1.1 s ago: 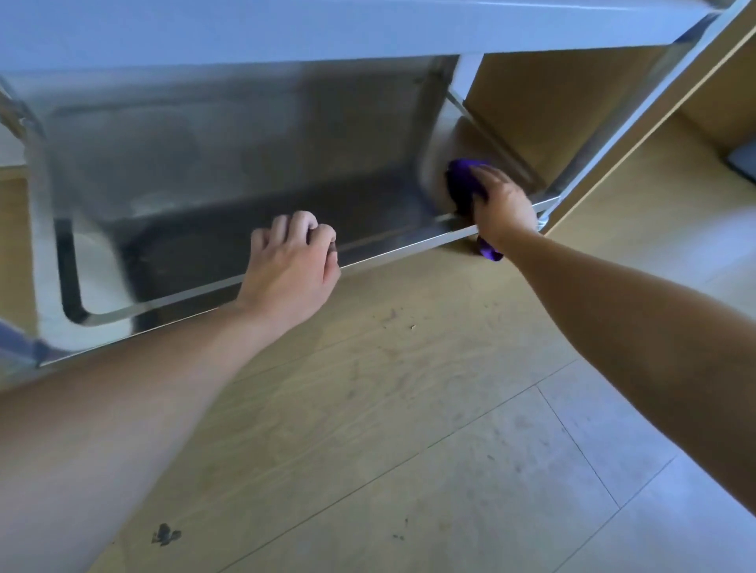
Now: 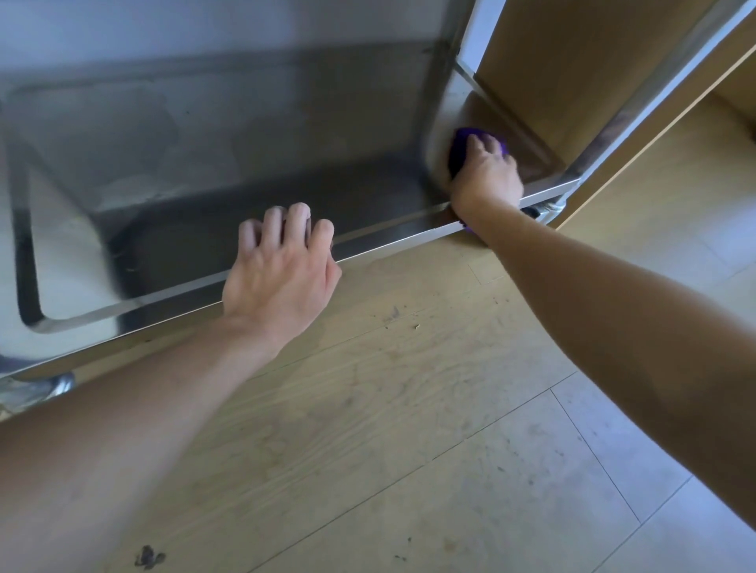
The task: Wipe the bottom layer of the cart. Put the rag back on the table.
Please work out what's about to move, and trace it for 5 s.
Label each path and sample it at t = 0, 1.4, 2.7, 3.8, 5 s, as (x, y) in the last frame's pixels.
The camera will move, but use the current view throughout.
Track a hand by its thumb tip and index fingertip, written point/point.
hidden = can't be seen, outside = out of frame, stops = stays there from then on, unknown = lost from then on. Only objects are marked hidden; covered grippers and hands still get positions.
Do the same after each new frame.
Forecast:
purple rag: (472, 151) (209, 143) (181, 233) (197, 311) hidden
left hand: (316, 244)/(305, 238) (162, 277)/(181, 276) (121, 252)/(118, 187) (161, 350)/(171, 296) unknown
right hand: (472, 172)/(473, 138) (224, 160)/(207, 124) (196, 261)/(202, 229) (232, 336)/(246, 278) unknown

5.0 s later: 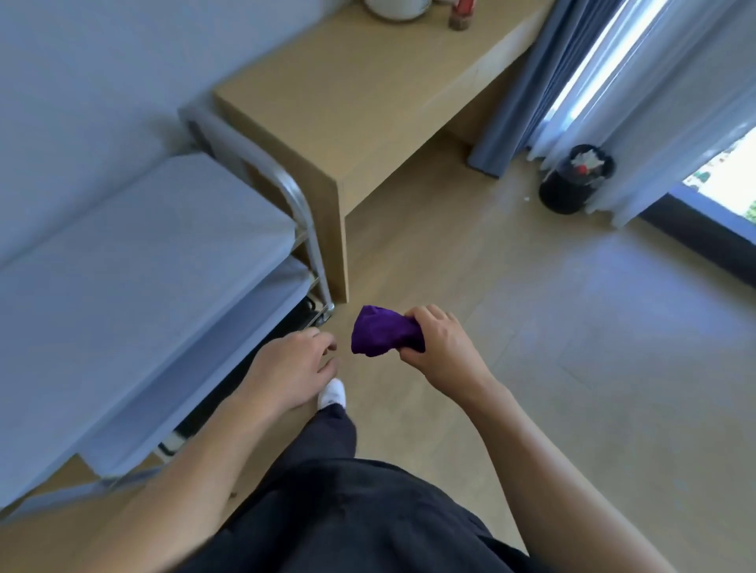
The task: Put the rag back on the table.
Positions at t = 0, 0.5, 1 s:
purple rag: (384, 332) (379, 160) (328, 105)
left hand: (339, 354)/(338, 342) (341, 174)/(340, 171) (312, 112)/(309, 115)
right hand: (402, 348)/(404, 324) (392, 168)/(392, 149) (341, 104)/(333, 91)

